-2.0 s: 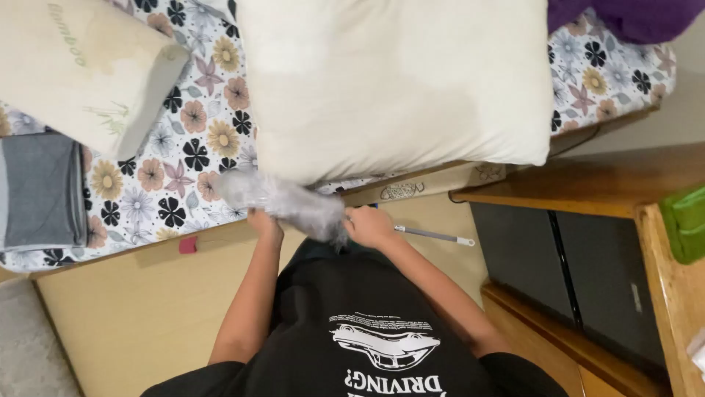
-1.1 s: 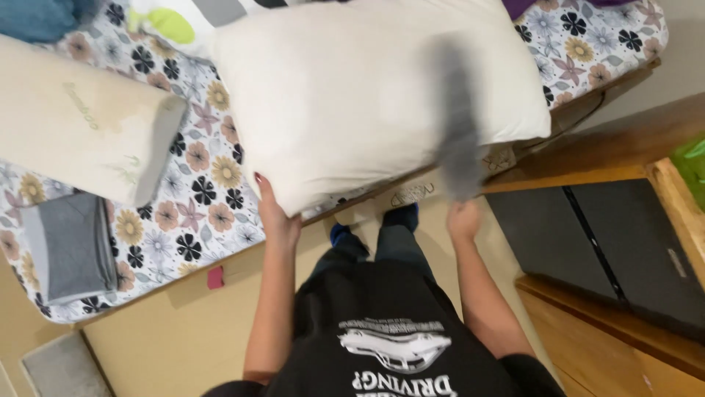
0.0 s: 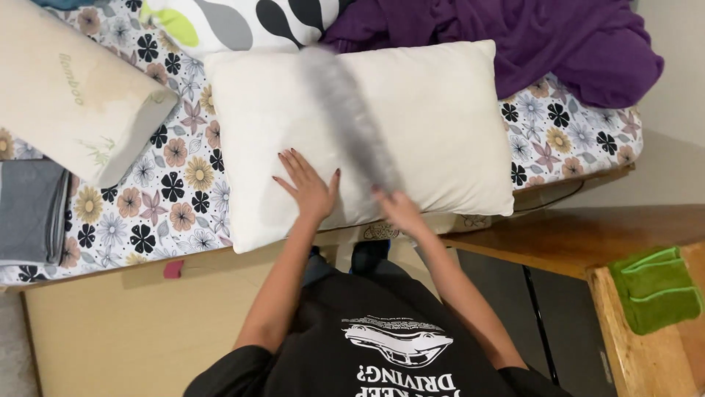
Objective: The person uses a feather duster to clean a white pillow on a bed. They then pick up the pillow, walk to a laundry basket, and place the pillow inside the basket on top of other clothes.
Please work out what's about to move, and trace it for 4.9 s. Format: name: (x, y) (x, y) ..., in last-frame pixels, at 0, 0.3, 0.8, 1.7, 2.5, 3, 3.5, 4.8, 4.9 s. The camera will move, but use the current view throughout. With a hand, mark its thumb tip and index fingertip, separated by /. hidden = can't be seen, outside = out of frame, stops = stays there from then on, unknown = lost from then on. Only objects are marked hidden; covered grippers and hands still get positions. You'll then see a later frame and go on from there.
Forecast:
gray feather duster: (358, 138) (504, 130) (385, 115) (337, 165) (347, 77) (269, 148) (250, 222) (285, 251) (286, 240)
left hand: (338, 174)/(296, 153) (342, 174)/(291, 156) (342, 173)/(293, 157) (338, 187)/(297, 161) (338, 209)/(302, 175) (251, 232)/(202, 219) (254, 234)/(258, 229) (255, 264)/(284, 247) (265, 257)/(288, 240)
right hand: (377, 191)/(380, 207) (490, 171)/(481, 184) (437, 154)/(436, 141) (398, 192)/(391, 177) (372, 119)/(368, 121) (317, 175)/(320, 177) (292, 216)/(300, 215) (343, 250)/(330, 238) (351, 235)/(338, 224)

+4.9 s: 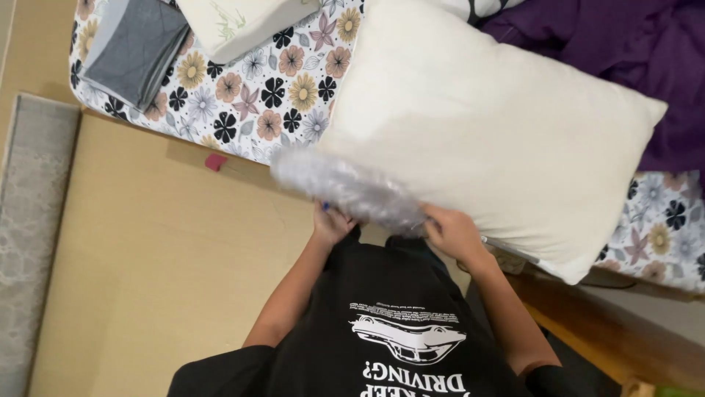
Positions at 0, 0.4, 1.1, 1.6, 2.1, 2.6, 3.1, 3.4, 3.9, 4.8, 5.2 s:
gray feather duster: (363, 195) (429, 147) (405, 191) (513, 140) (378, 202) (588, 224) (600, 233) (475, 185) (664, 251) (663, 255) (688, 280)
plain white pillow: (490, 143) (490, 143) (490, 143) (490, 143) (490, 143) (490, 143) (490, 143) (490, 143) (490, 143) (479, 151) (474, 135)
left hand: (321, 197)/(347, 192) (325, 212)/(355, 196) (343, 248)/(369, 228) (351, 256)/(372, 240) (319, 242)/(340, 219) (420, 174)/(410, 144) (474, 186)/(474, 149) (456, 190)/(475, 161) (463, 194)/(457, 159) (461, 231)/(457, 200) (452, 192)/(446, 187)
right hand: (428, 222)/(419, 206) (447, 207)/(448, 205) (460, 235)/(460, 222) (483, 202)/(481, 215) (439, 250)/(442, 239) (527, 256)/(518, 262) (542, 265)/(532, 272) (477, 248)/(472, 252) (608, 278)/(590, 281) (606, 303)/(582, 307) (617, 316)/(594, 316)

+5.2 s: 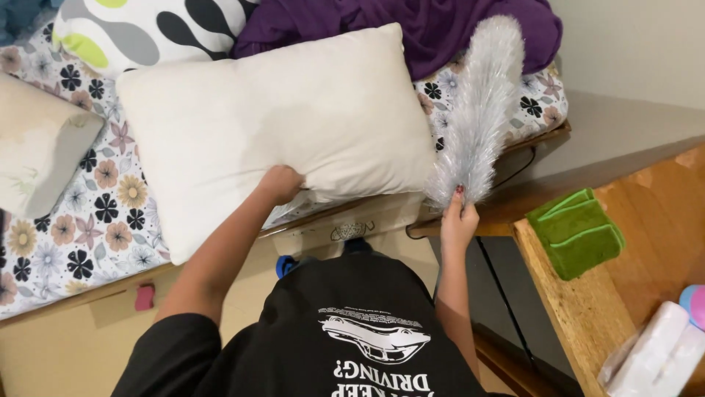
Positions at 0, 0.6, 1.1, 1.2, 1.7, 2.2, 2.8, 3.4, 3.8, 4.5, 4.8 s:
gray feather duster: (476, 130) (264, 173) (334, 151) (331, 187) (412, 144) (447, 142) (406, 119) (229, 177) (310, 88) (239, 138) (137, 225)
plain white pillow: (278, 135) (294, 122) (287, 137) (295, 144) (290, 169) (296, 171) (284, 176) (300, 176) (286, 174) (311, 178) (316, 174)
left hand: (299, 187)/(294, 186) (237, 138)/(249, 132) (277, 148)/(279, 165) (272, 157)/(279, 152) (316, 234)/(310, 236) (318, 243)/(315, 244) (322, 241)/(321, 241) (321, 244)/(319, 236) (250, 222)/(261, 235) (165, 208)/(179, 215) (168, 223)/(179, 221)
right hand: (459, 192)/(450, 204) (344, 211)/(346, 207) (376, 221)/(385, 233) (380, 225)/(387, 233) (410, 209)/(407, 232) (453, 178)/(442, 194) (422, 166)/(423, 177) (280, 216)/(286, 210) (312, 139)/(323, 150) (258, 180)/(271, 182) (190, 208)/(203, 211)

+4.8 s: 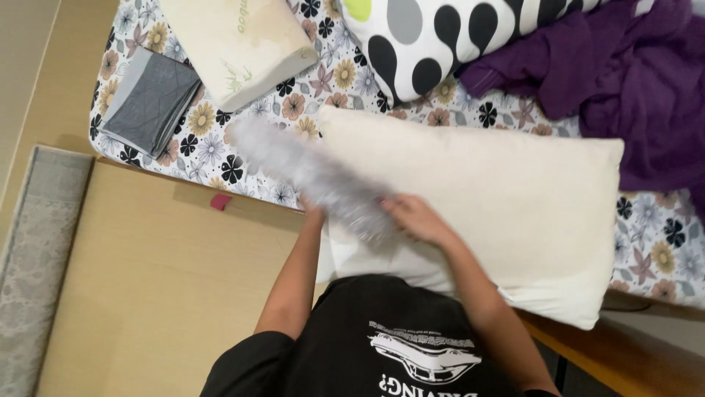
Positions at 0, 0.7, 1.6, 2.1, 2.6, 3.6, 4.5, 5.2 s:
gray feather duster: (328, 187) (479, 169) (493, 199) (608, 217) (469, 242) (598, 227) (422, 255) (423, 180)
plain white pillow: (468, 215) (456, 205) (451, 194) (454, 202) (451, 209) (441, 205) (441, 204) (444, 209)
left hand: (316, 177)/(320, 177) (309, 227)/(316, 239) (302, 270)/(313, 268) (394, 263)/(402, 256) (386, 237)/(375, 230) (385, 244)/(371, 246) (382, 252)/(375, 247) (336, 284)/(365, 255)
right hand: (384, 203)/(382, 205) (485, 235)/(487, 232) (510, 264)/(503, 258) (598, 271)/(578, 278) (514, 280)/(514, 275) (570, 268)/(572, 274) (480, 272)/(486, 271) (480, 245)/(473, 230)

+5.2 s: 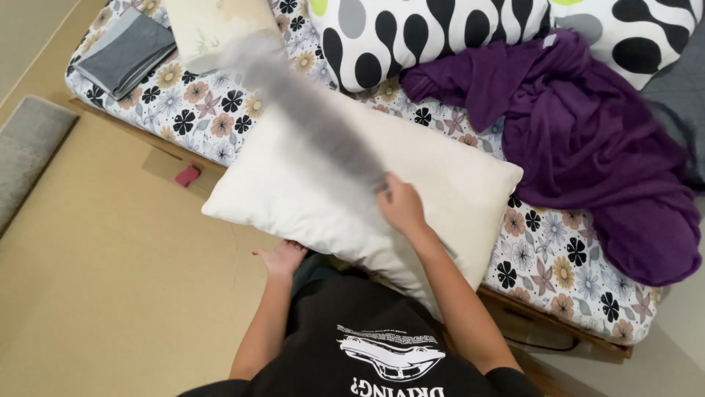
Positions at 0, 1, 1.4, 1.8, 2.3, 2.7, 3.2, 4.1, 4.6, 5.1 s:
gray feather duster: (328, 135) (332, 240) (555, 219) (453, 201) (586, 228) (542, 200) (538, 204) (680, 199) (460, 160) (500, 226)
plain white pillow: (369, 193) (368, 191) (374, 192) (368, 193) (377, 197) (375, 200) (370, 198) (408, 63) (395, 147) (395, 149)
left hand: (251, 240)/(289, 223) (284, 244)/(312, 237) (280, 222)/(307, 224) (283, 223)/(299, 231) (248, 181)/(211, 183) (265, 141)/(256, 146) (266, 128)/(261, 152) (217, 29)/(237, 20) (282, 165)/(273, 176) (266, 171)/(268, 184)
right hand: (372, 204)/(370, 193) (392, 267)/(391, 260) (501, 246)/(488, 257) (460, 262)/(462, 259) (550, 241)/(540, 244) (503, 225)/(508, 234) (499, 230)/(498, 245) (642, 162)/(632, 154) (431, 207)/(425, 235) (477, 269)/(466, 276)

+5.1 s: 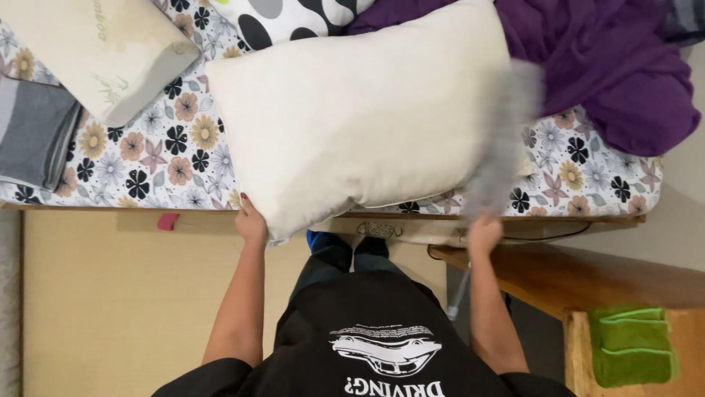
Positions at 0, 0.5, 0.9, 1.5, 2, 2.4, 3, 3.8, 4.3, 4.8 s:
gray feather duster: (498, 154) (285, 227) (542, 174) (419, 100) (290, 130) (436, 77) (282, 187) (277, 205) (443, 118) (502, 114)
left hand: (244, 196)/(252, 205) (247, 195)/(252, 207) (246, 199)/(249, 205) (328, 172)/(272, 162) (327, 178)/(272, 163) (326, 181)/(271, 168) (328, 184)/(279, 171) (221, 224)/(235, 210) (266, 209)/(244, 212) (242, 219)/(261, 227)
right hand: (490, 206)/(480, 215) (358, 224)/(357, 221) (514, 194)/(499, 208) (447, 149)/(447, 163) (337, 173)/(338, 174) (455, 129)/(456, 140) (341, 199)/(341, 194) (340, 214)/(334, 206) (423, 178)/(423, 189) (471, 175)/(466, 182)

